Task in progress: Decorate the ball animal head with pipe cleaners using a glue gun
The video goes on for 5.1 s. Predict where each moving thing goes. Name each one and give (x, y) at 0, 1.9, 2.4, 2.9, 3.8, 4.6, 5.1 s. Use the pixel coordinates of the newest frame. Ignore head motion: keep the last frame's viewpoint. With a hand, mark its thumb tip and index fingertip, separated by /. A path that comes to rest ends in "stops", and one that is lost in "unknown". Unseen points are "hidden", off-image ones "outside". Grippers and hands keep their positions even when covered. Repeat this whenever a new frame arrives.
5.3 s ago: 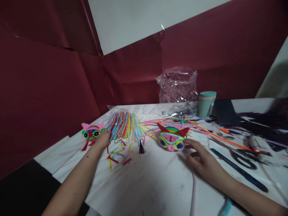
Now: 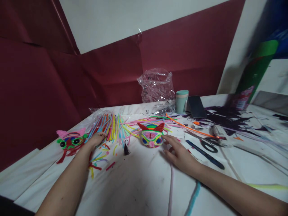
left hand: (109, 135)/(107, 138) (83, 140)/(85, 141) (100, 140)/(99, 139) (102, 139)/(101, 138) unknown

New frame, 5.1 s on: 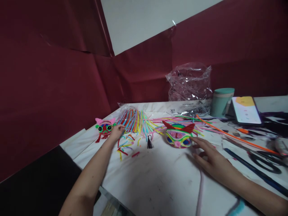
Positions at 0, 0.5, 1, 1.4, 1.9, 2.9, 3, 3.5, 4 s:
left hand: (126, 129)/(126, 128) (135, 129)/(134, 127) (136, 129)/(135, 127) (135, 130)/(134, 128) (135, 129)/(133, 127) (131, 128)/(130, 126) (131, 129)/(130, 127) (127, 130)/(126, 130) unknown

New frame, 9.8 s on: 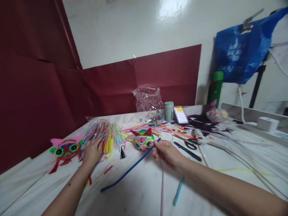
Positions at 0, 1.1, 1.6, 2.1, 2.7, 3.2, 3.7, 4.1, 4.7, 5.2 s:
dark blue pipe cleaner: (131, 168) (150, 158) (127, 197) (147, 171) (147, 160) (136, 178) (138, 177) (135, 179) (137, 178) (135, 180)
left hand: (101, 144)/(103, 138) (152, 161)/(149, 164) unknown
right hand: (153, 141)/(150, 148) (151, 149)/(153, 153) (150, 154)/(153, 158) (150, 152)/(152, 153) (150, 151)/(151, 152) (151, 151)/(151, 153) (149, 152)/(151, 156) (149, 154)/(151, 158) (149, 153)/(151, 156) (149, 155)/(152, 159)

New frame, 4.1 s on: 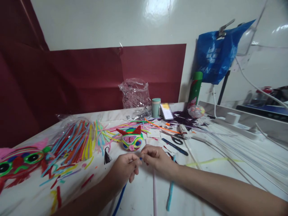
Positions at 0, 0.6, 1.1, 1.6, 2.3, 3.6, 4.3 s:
dark blue pipe cleaner: (123, 190) (125, 188) (123, 191) (118, 194) (122, 194) (122, 197) (119, 197)
left hand: (141, 160)/(138, 164) (142, 161)/(138, 165) (141, 165)/(139, 166) (138, 172)/(137, 173) (141, 160)/(138, 164) (141, 163)/(138, 167) (138, 167)/(139, 169)
right hand: (139, 156)/(142, 160) (140, 155)/(141, 158) (139, 158)/(142, 162) (145, 169)/(142, 175) (139, 156)/(141, 158) (138, 159)/(141, 162) (140, 162)/(142, 166)

